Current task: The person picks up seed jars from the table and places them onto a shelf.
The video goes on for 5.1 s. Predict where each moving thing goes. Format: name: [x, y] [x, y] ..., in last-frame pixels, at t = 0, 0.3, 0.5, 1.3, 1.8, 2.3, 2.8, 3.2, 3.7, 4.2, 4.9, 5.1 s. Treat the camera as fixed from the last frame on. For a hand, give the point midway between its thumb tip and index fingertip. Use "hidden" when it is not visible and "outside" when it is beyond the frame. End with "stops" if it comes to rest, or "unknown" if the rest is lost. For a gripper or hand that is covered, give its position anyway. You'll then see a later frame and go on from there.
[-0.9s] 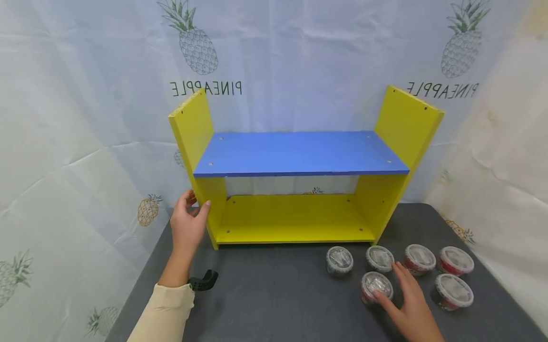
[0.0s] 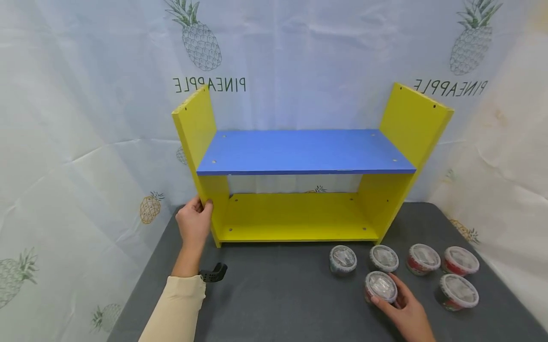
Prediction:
small seed jar with orange label: [380, 289] [380, 288] [380, 289] [376, 254] [349, 204] [343, 205] stops
right hand: [386, 286] [384, 289] [385, 291] [381, 251] [352, 200] [341, 204] [342, 204] [339, 204] [362, 196] [353, 231] [342, 256] [343, 258]

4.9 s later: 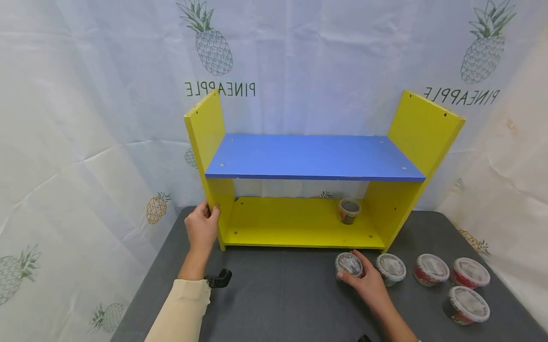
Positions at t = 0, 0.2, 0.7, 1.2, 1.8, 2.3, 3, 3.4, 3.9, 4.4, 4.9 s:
small seed jar with dark label: [348, 267] [348, 267] [348, 267] [348, 267] [343, 262] [314, 229] [296, 211] stops
right hand: [348, 263] [349, 265] [348, 267] [348, 268] [343, 261] [313, 229] [295, 211] [294, 209] [294, 209] [294, 209] [304, 220]

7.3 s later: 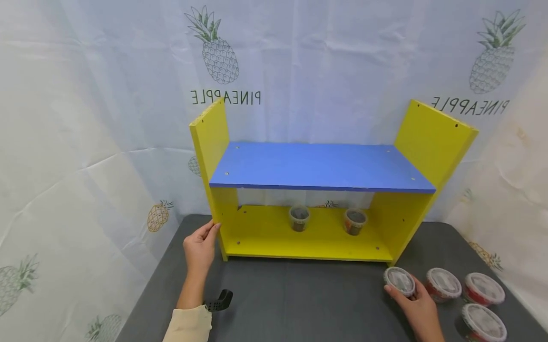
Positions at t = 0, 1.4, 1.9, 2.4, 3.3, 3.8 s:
small seed jar with green label: [399, 283] [299, 242] [259, 224] [254, 216] stops
right hand: [402, 281] [297, 243] [256, 225] [251, 218] stops

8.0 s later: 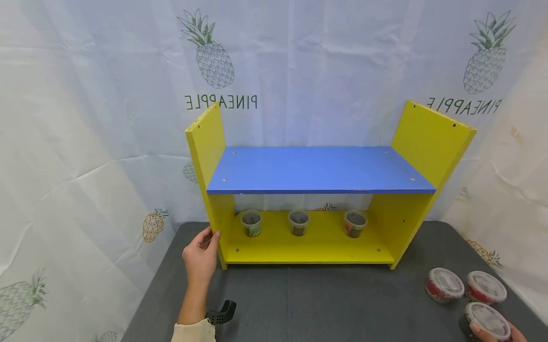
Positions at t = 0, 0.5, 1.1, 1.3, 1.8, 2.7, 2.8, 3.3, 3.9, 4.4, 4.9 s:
large jar of dark seeds with pink label: hidden hidden [449, 244] [430, 216] [393, 165] [392, 153] stops

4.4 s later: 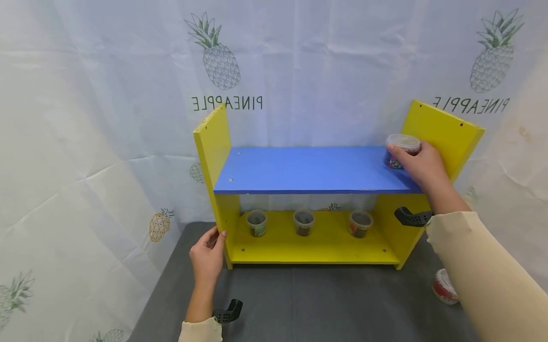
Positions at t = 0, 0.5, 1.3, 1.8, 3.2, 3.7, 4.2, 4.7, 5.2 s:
large seed jar with red label: [494, 289] [494, 289] [494, 289] [494, 289] [496, 290] [495, 289] [502, 291] [502, 260] [445, 220]
right hand: [406, 144] [426, 161] [523, 245] [523, 282] [501, 295] [501, 297] [507, 292] [502, 255] [448, 215]

